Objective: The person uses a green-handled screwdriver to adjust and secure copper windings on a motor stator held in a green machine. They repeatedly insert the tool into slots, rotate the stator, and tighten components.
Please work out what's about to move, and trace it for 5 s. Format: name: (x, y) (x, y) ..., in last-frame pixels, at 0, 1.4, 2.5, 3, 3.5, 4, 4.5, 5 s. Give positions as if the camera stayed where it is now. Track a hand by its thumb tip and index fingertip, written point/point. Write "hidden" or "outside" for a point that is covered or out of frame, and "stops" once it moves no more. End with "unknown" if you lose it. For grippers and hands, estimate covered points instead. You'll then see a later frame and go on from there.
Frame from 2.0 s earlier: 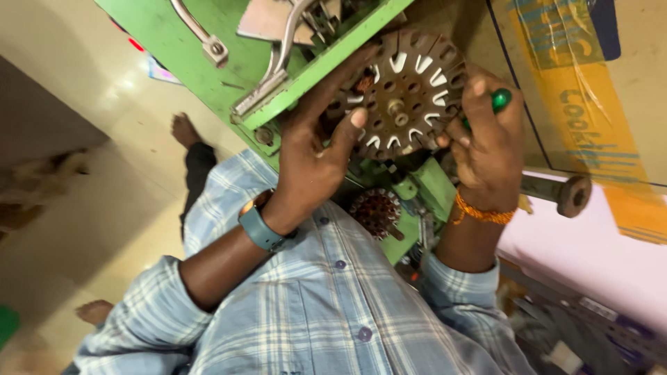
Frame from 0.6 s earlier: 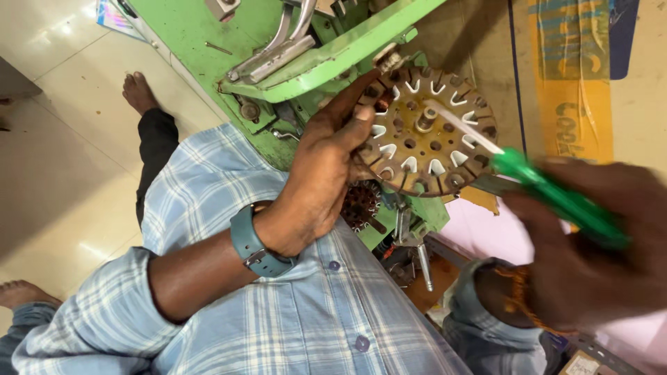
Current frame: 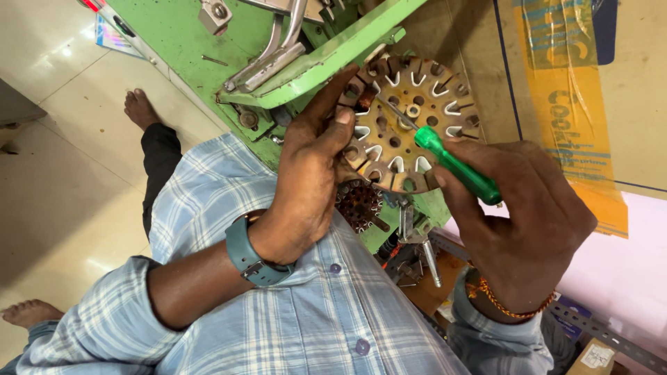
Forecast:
round slotted motor stator: (409, 123) (401, 130) (412, 134) (433, 103) (404, 96) (420, 98) (425, 108) (419, 106)
green-handled screwdriver: (438, 151) (431, 162) (412, 168) (428, 154) (407, 157) (432, 163) (428, 163) (417, 173)
left hand: (350, 112)/(356, 69) (349, 116)/(349, 69) (357, 125)/(357, 71) (386, 133)/(381, 65) (365, 118)/(376, 107) (383, 135)/(387, 83) (398, 146)/(403, 77) (390, 140)/(400, 78)
right hand: (439, 162)/(463, 143) (430, 172)/(460, 160) (409, 172)/(433, 155) (412, 152)/(441, 136) (401, 161)/(422, 140) (419, 167)/(440, 149) (418, 161)/(410, 153) (411, 176)/(420, 162)

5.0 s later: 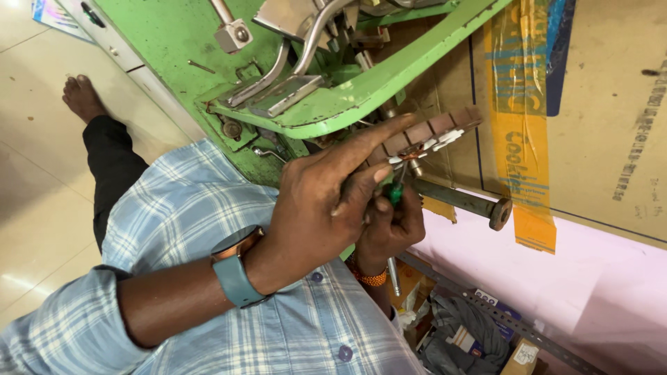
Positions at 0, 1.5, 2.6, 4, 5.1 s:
round slotted motor stator: (417, 142) (397, 155) (387, 150) (410, 173) (411, 173)
green-handled screwdriver: (395, 194) (438, 112) (422, 104) (570, 263) (502, 240)
left hand: (386, 168)/(403, 115) (391, 174)/(401, 150) (386, 188)/(406, 144) (374, 172)/(404, 161) (381, 184)/(410, 163)
right hand: (390, 196)/(397, 183) (451, 124)/(436, 106) (442, 118)/(431, 98) (591, 289)/(583, 293) (521, 263)/(549, 270)

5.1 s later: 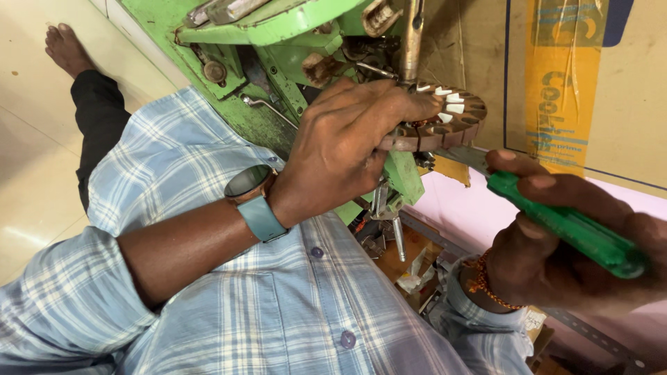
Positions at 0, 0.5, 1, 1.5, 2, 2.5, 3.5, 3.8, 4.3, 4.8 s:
green-handled screwdriver: (532, 201) (545, 196) (536, 195) (502, 199) (493, 237) (551, 265) (529, 225) (526, 216) (525, 215) (510, 221)
left hand: (389, 135)/(425, 105) (383, 137)/(424, 107) (384, 133)/(426, 108) (385, 133)/(421, 111) (384, 130)/(432, 108) (369, 131)/(413, 98) (376, 135)/(417, 116) (377, 135)/(418, 116) (374, 136)/(418, 115) (380, 136)/(420, 114)
right hand: (553, 228)/(588, 236) (528, 214)/(584, 216) (519, 213)/(594, 207) (500, 214)/(582, 201) (586, 243)/(590, 209) (573, 275)/(632, 286) (555, 255)/(540, 200) (515, 223)/(599, 199) (508, 218)/(520, 190) (501, 255)/(518, 193)

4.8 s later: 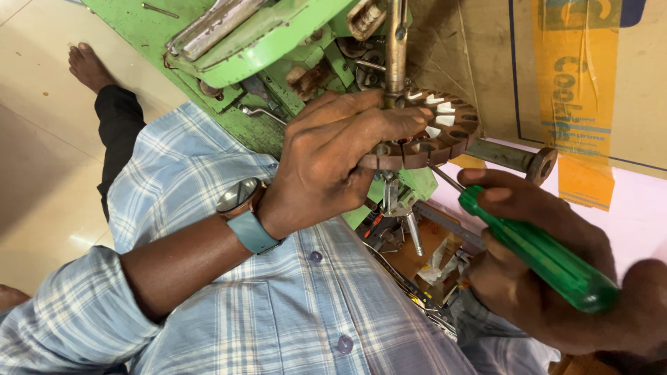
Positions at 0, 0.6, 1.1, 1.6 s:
green-handled screwdriver: (511, 231) (485, 224) (505, 229) (555, 217)
right hand: (501, 268)/(519, 201) (574, 262)/(488, 211) (553, 254)/(503, 211) (557, 227)/(643, 249)

